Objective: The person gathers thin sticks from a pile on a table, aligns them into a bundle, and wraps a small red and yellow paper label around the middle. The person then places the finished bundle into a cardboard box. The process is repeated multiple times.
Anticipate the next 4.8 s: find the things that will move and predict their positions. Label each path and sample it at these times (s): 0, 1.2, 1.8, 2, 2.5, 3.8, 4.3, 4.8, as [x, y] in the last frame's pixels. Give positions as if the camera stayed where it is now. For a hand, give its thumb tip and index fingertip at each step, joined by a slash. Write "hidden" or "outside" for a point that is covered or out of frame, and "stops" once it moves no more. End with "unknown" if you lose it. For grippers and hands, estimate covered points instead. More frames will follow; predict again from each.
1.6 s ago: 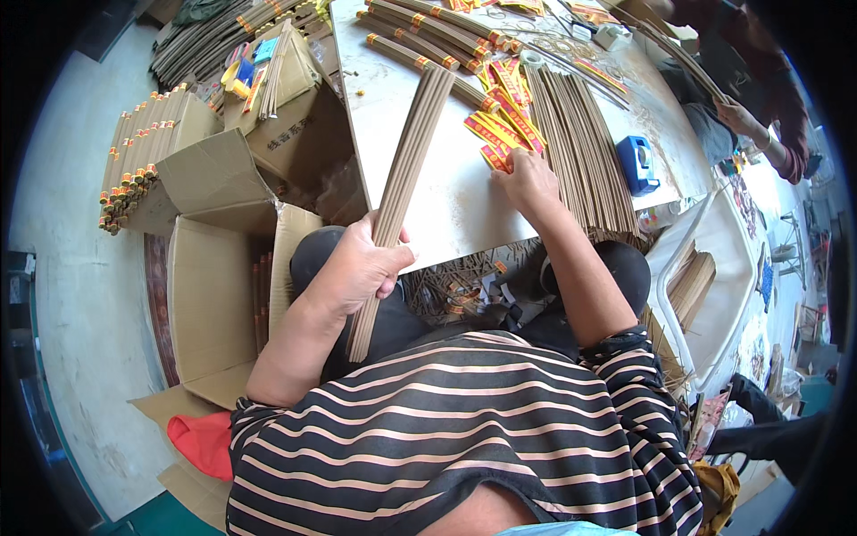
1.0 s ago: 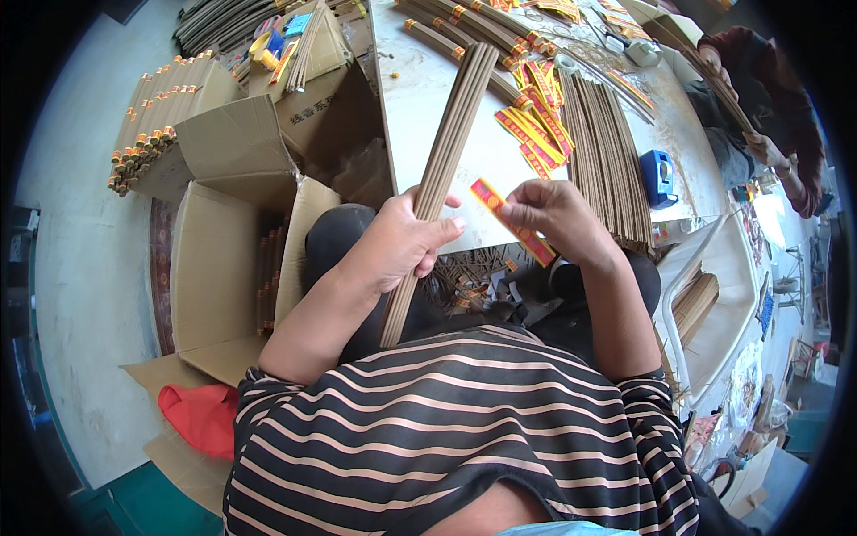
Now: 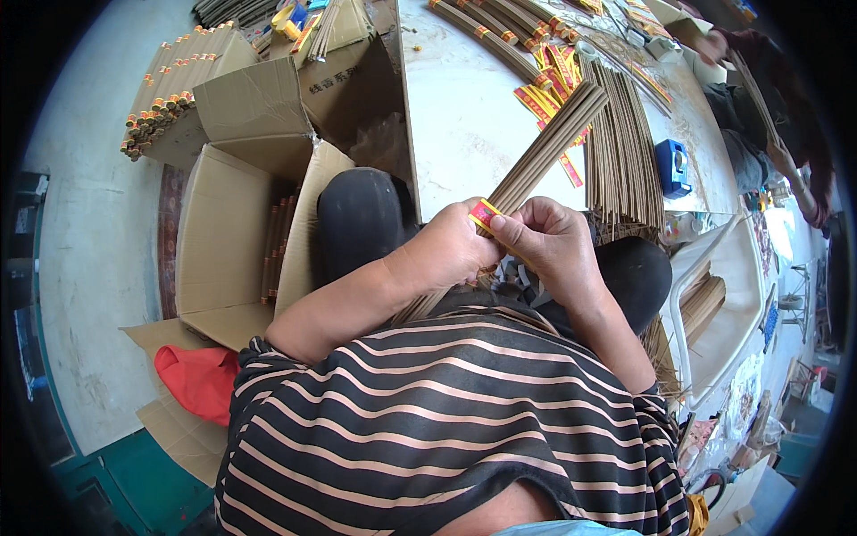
bundle of thin brown sticks: [489, 214] [508, 216] [503, 212] [505, 212] [516, 234] [521, 232] [524, 229] [526, 225]
red and yellow paper label: [483, 214] [505, 227] [507, 220] [509, 220] [516, 245] [515, 237] [508, 236] [516, 241]
left hand: [510, 249]/[505, 233] [494, 206]/[512, 245] [496, 212]/[503, 214] [498, 214]/[499, 203] [505, 223]/[496, 178] [513, 232]/[520, 256] [522, 239]/[529, 218] [509, 254]/[518, 202]
right hand: [494, 220]/[508, 235] [507, 232]/[520, 243] [505, 232]/[508, 232] [505, 229]/[497, 236] [521, 249]/[508, 237] [524, 238]/[521, 225] [526, 234]/[525, 224] [529, 222]/[532, 217]

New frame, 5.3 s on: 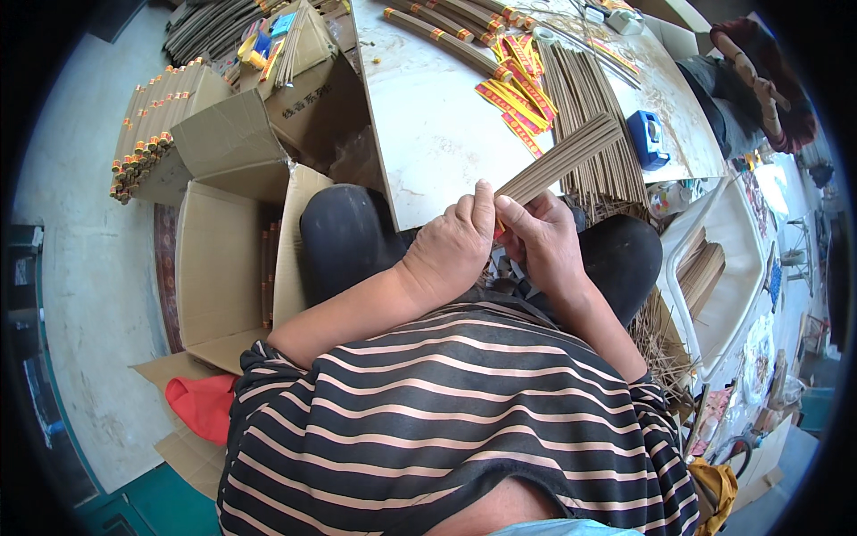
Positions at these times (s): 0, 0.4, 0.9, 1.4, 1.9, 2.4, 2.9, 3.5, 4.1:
bundle of thin brown sticks: [493, 208] [489, 210] [490, 221] [482, 218] [500, 217] [516, 173] [633, 108] [643, 117] [642, 117]
red and yellow paper label: [497, 230] [490, 214] [488, 227] [478, 219] [483, 227] [508, 183] [640, 99] [649, 108] [652, 105]
left hand: [477, 228]/[478, 182] [476, 233]/[476, 182] [488, 248]/[495, 202] [482, 227]/[498, 232] [492, 230]/[494, 235] [519, 185]/[517, 191] [645, 99]/[642, 114] [658, 108]/[652, 119] [662, 110]/[652, 121]
right hand: [501, 200]/[502, 207] [486, 221]/[494, 199] [491, 230]/[494, 201] [494, 218]/[497, 175] [537, 131]/[538, 165] [653, 138]/[654, 139] [647, 147]/[648, 151] [653, 155]/[654, 156] [657, 169]/[652, 170]

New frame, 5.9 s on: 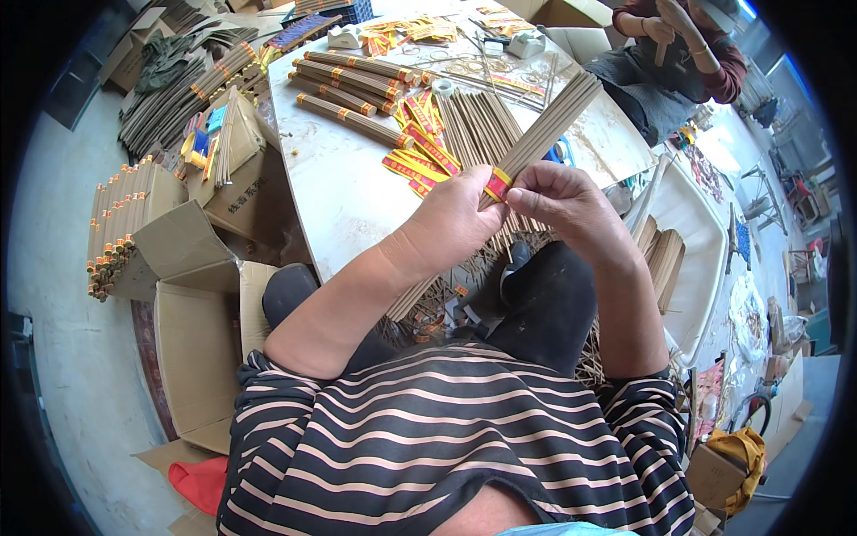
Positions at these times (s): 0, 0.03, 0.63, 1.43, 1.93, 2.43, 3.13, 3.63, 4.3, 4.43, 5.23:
bundle of thin brown sticks: [494, 189] [494, 189] [495, 183] [500, 191] [505, 190] [494, 194] [416, 115] [378, 149] [379, 220] [370, 224] [354, 179]
red and yellow paper label: [497, 185] [496, 185] [497, 182] [501, 189] [502, 197] [491, 198] [416, 124] hidden hidden hidden hidden
left hand: [510, 206]/[498, 197] [508, 206]/[496, 196] [500, 203]/[486, 184] [505, 185]/[512, 201] [493, 178]/[511, 205] [467, 163]/[516, 187] [415, 129]/[454, 116] [407, 118]/[396, 123] [322, 86]/[324, 103] [308, 86]/[317, 101] [380, 105]/[348, 88]
right hand: [510, 195]/[512, 203] [509, 195]/[512, 203] [500, 194]/[513, 202] [500, 199]/[515, 205] [503, 206]/[509, 201] [509, 203]/[504, 195] [479, 171]/[478, 171] [442, 186]/[445, 184] [353, 233]/[378, 232] [350, 248]/[376, 243] [315, 211]/[315, 176]

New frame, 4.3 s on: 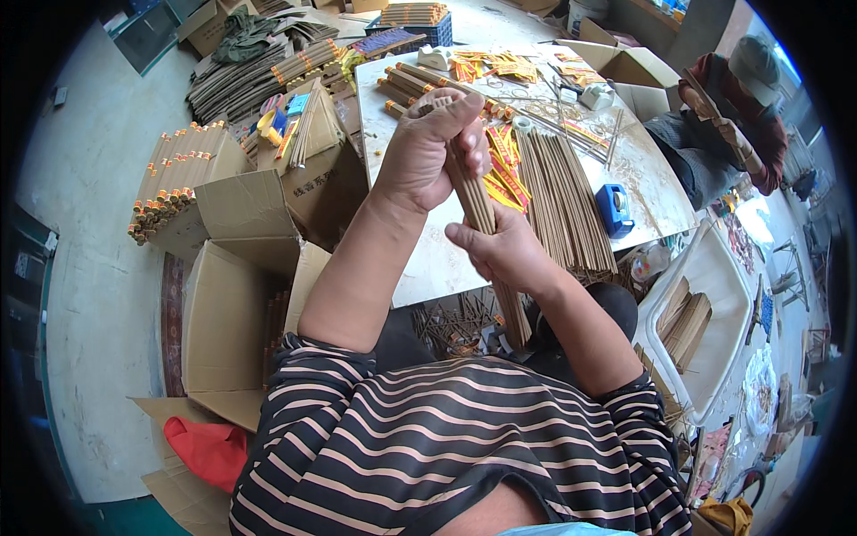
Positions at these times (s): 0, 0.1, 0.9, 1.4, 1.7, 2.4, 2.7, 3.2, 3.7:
bundle of thin brown sticks: [482, 221] [477, 221] [460, 183] [454, 202] [456, 218] [453, 229] [414, 258] [415, 367] [425, 357]
left hand: [472, 96]/[465, 110] [469, 92]/[464, 106] [521, 126]/[485, 105] [500, 148]/[480, 115] [510, 198]/[481, 180] [523, 207]/[493, 205] [514, 214]/[500, 208] [503, 327]/[507, 318] [468, 293]/[479, 317]
right hand: [449, 230]/[468, 235] [445, 241]/[465, 243] [420, 201]/[424, 172] [418, 216]/[421, 198] [421, 229]/[423, 210] [414, 227]/[439, 174] [474, 262]/[455, 199] [499, 270]/[500, 274] [478, 297]/[468, 291]

